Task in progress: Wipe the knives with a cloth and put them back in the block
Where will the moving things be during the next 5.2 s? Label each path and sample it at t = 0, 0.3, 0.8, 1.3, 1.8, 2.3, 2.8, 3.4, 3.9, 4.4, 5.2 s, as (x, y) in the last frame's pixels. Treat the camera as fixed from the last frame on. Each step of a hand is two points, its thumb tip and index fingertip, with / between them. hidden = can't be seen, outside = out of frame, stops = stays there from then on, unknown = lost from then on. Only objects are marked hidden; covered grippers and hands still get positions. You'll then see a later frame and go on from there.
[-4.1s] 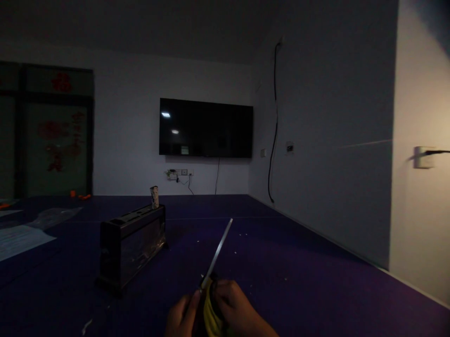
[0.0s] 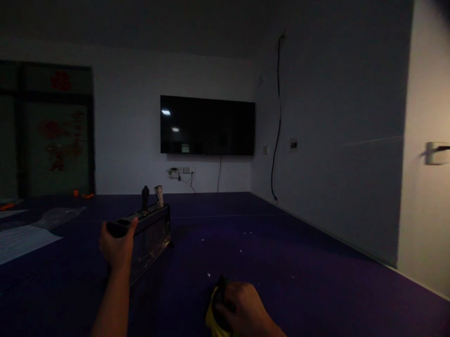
black-handled knife: (146, 197) (149, 190) (157, 173) (212, 180) (259, 181) (268, 196) (264, 197) stops
yellow and grey cloth: (215, 313) (215, 311) (220, 308) (220, 308) (220, 308) (220, 308) (220, 308) (230, 311) (299, 263) (296, 289) (304, 303)
black and steel knife block: (142, 244) (146, 240) (158, 227) (191, 237) (251, 224) (262, 236) (266, 241) stops
right hand: (220, 309)/(225, 312) (220, 304)/(225, 310) (233, 256)/(238, 235) (235, 213)/(245, 191) (267, 212)/(294, 207) (272, 222)/(300, 222) (262, 216)/(292, 207) (226, 273)/(218, 274) (314, 220)/(306, 216) (303, 238)/(297, 238) (231, 216)/(196, 234)

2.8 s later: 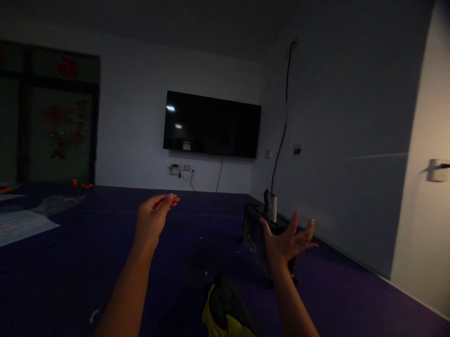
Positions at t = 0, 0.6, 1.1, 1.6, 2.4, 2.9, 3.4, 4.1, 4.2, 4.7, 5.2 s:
yellow and grey cloth: (224, 311) (229, 308) (298, 267) (292, 292) (310, 304) stops
left hand: (175, 196)/(176, 198) (169, 192)/(168, 195) (181, 199)/(178, 200) (177, 194)/(178, 198) (265, 265)/(252, 296) (258, 255)/(244, 300) (254, 260)/(240, 300) (248, 272)/(240, 302) (247, 272)/(239, 300) (184, 212)/(185, 210) (153, 199)/(152, 196)
right hand: (263, 218)/(294, 212) (225, 271)/(216, 272) (315, 226)/(307, 221) (302, 243)/(296, 243) (240, 216)/(203, 231) (222, 224)/(206, 239) (218, 225)/(203, 239) (213, 226)/(200, 240) (213, 227)/(200, 240) (237, 207)/(231, 205) (268, 214)/(305, 215)

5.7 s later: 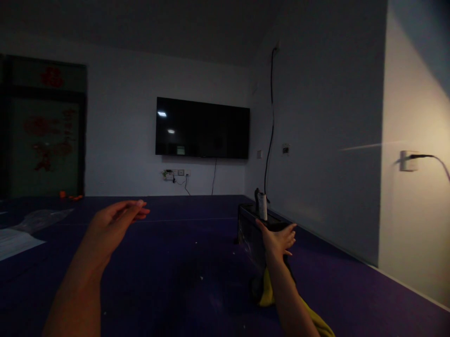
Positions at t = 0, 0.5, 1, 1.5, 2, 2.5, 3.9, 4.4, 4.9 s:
black-handled knife: (257, 198) (257, 198) (258, 188) (241, 174) (215, 182) (191, 176) (143, 198) stops
yellow and grey cloth: (268, 291) (268, 291) (268, 291) (268, 291) (268, 291) (268, 291) hidden hidden (253, 259)
black and steel knife block: (259, 238) (259, 238) (253, 230) (228, 221) (200, 239) (179, 229) (136, 246) (135, 248) (141, 243)
left hand: (145, 203)/(144, 206) (149, 203)/(147, 208) (159, 203)/(159, 208) (183, 208)/(173, 201) (178, 206)/(171, 192) (166, 203)/(151, 192) (128, 221)/(102, 224) (126, 224)/(101, 226) (141, 206)/(119, 201)
right hand: (257, 218)/(295, 224) (260, 219)/(289, 222) (264, 210)/(286, 211) (255, 206)/(263, 194) (236, 217)/(232, 199) (244, 212)/(247, 201) unknown

